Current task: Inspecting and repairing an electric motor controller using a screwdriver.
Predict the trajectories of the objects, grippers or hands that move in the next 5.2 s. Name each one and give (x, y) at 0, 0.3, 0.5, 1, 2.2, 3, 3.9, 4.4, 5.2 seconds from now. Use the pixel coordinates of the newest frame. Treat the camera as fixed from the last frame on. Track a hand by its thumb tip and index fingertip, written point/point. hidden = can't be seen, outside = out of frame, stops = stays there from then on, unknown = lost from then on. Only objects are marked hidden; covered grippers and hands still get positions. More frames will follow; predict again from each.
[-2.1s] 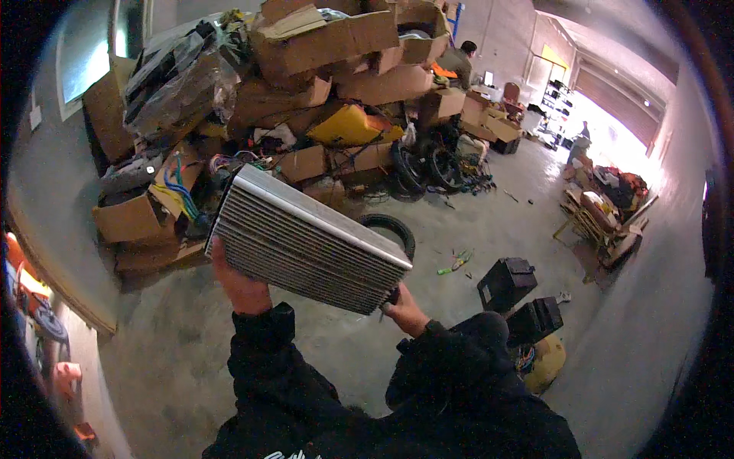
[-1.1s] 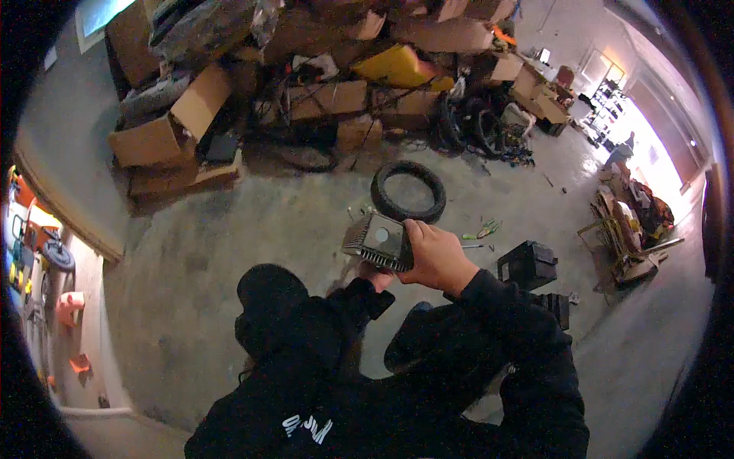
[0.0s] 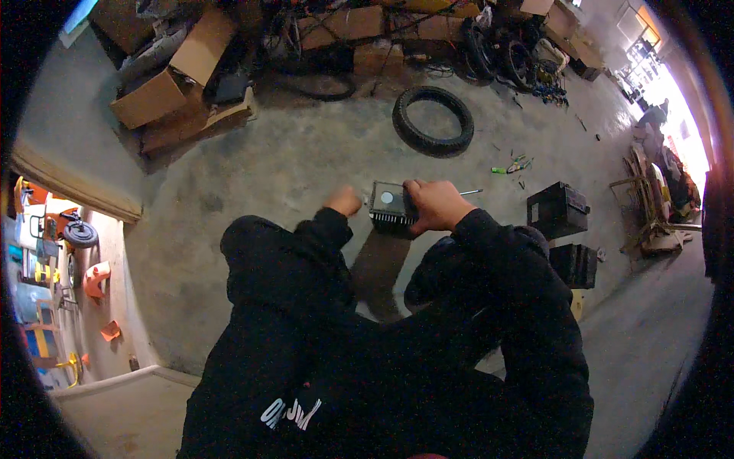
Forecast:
finned metal motor controller: (391, 208) (397, 207) (403, 213) (417, 210) (421, 199) stops
black-handled screwdriver: (466, 193) (469, 199) (473, 198) (482, 155) (461, 177) (461, 175) (459, 183) (458, 181) (455, 170)
left hand: (353, 202)/(350, 202) (385, 200)/(393, 174) (394, 234)/(408, 189) (400, 227)/(414, 182) (421, 222)/(420, 176) stops
right hand: (414, 227)/(409, 188) (420, 230)/(419, 196) (420, 230)/(419, 192) (461, 163)/(471, 146) (467, 156)/(463, 151) (469, 157)/(466, 151) (447, 186)/(449, 169) (455, 180)/(456, 163) (448, 160)/(451, 147)

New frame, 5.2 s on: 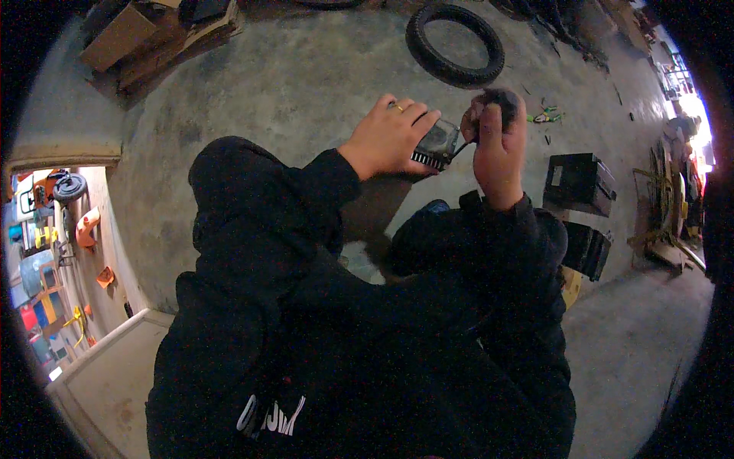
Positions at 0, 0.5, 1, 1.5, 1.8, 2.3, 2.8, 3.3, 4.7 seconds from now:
finned metal motor controller: (435, 142) (435, 144) (438, 139) (442, 139) (440, 135) (440, 143) (439, 131) stops
left hand: (426, 169)/(437, 113) (422, 171)/(442, 118) (428, 161)/(454, 137) (434, 167)/(459, 148) (434, 166)/(456, 142) (434, 173)/(453, 153) (434, 163)/(455, 141) stops
right hand: (478, 106)/(484, 87) (492, 119)/(498, 92) (497, 83)/(497, 71) (519, 97)/(510, 75) (492, 96)/(496, 78) (498, 89)/(483, 76) (519, 106)/(496, 79) (491, 90)/(478, 77) (455, 98)/(487, 85)

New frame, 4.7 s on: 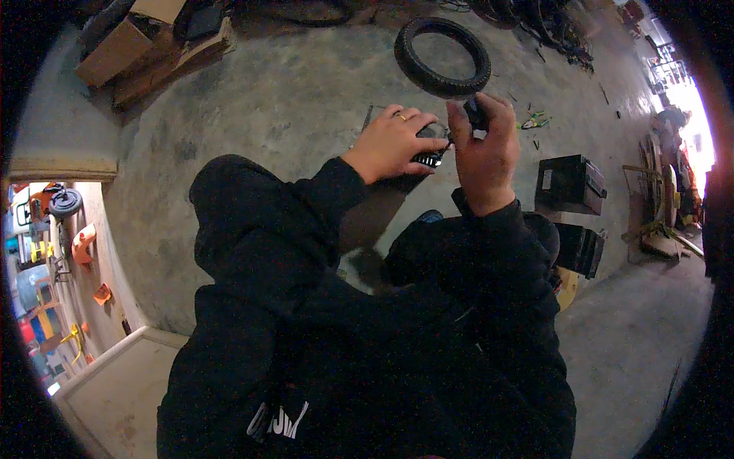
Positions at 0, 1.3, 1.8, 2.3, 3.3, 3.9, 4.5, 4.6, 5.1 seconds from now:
finned metal motor controller: (430, 138) (435, 148) (435, 146) (434, 147) (430, 140) (431, 151) (428, 157) stops
black-handled screwdriver: (473, 117) (483, 120) (475, 123) (468, 123) (460, 123) (473, 119) (458, 122) stops
left hand: (426, 169)/(443, 146) (432, 179)/(448, 155) (431, 177)/(448, 153) (431, 179)/(445, 155) (427, 171)/(445, 150) (427, 180)/(447, 125) (426, 184)/(442, 127) stops
right hand: (445, 109)/(474, 95) (460, 107)/(487, 99) (450, 109)/(485, 100) (441, 115)/(472, 97) (466, 116)/(466, 93) (460, 115)/(478, 89) (449, 123)/(459, 92) (454, 123)/(459, 93) (460, 123)/(458, 90)

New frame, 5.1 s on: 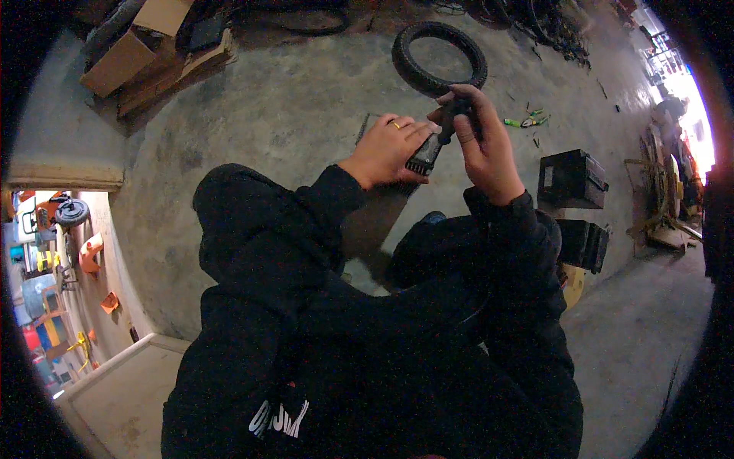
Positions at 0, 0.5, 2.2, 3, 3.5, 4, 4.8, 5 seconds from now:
black-handled screwdriver: (451, 119) (461, 115) (450, 119) (461, 118) (473, 116) (467, 121) (466, 118) (460, 115)
right hand: (453, 121)/(449, 89) (446, 108)/(470, 84) (438, 121)/(445, 86) (449, 124)/(467, 84) (472, 111)/(499, 78) (461, 119)/(485, 84) (445, 117)/(476, 82) (446, 117)/(467, 80)

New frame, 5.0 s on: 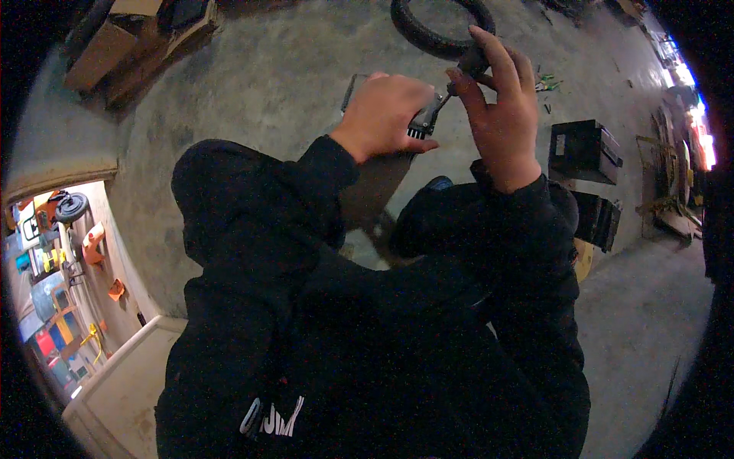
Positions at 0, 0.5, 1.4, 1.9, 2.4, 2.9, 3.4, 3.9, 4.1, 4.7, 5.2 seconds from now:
right hand: (449, 72)/(474, 29) (451, 68)/(474, 33) (454, 66)/(470, 29) (442, 74)/(447, 26) (455, 61)/(471, 23) (444, 71)/(454, 28) (451, 71)/(465, 27) (444, 60)/(458, 26) (445, 60)/(457, 24) (446, 64)/(445, 28) (455, 69)/(461, 28)

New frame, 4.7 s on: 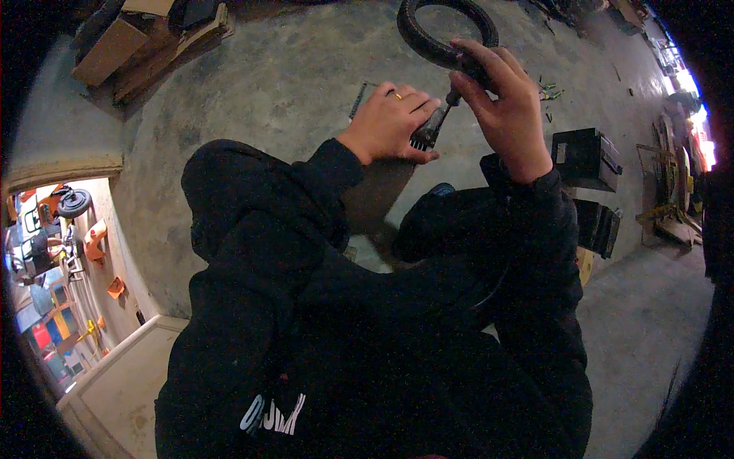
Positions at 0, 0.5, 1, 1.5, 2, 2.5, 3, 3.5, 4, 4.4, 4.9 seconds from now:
black-handled screwdriver: (462, 79) (467, 78) (465, 77) (447, 89) (464, 78) (457, 83) (454, 86) (467, 77) stops
right hand: (456, 75)/(457, 41) (464, 80)/(471, 41) (459, 76)/(467, 39) (449, 96)/(435, 64) (457, 77)/(463, 47) (458, 82)/(451, 51) (455, 94)/(449, 60) (458, 72)/(472, 41) (454, 84)/(457, 50) (453, 82)/(466, 51) (460, 82)/(466, 49)

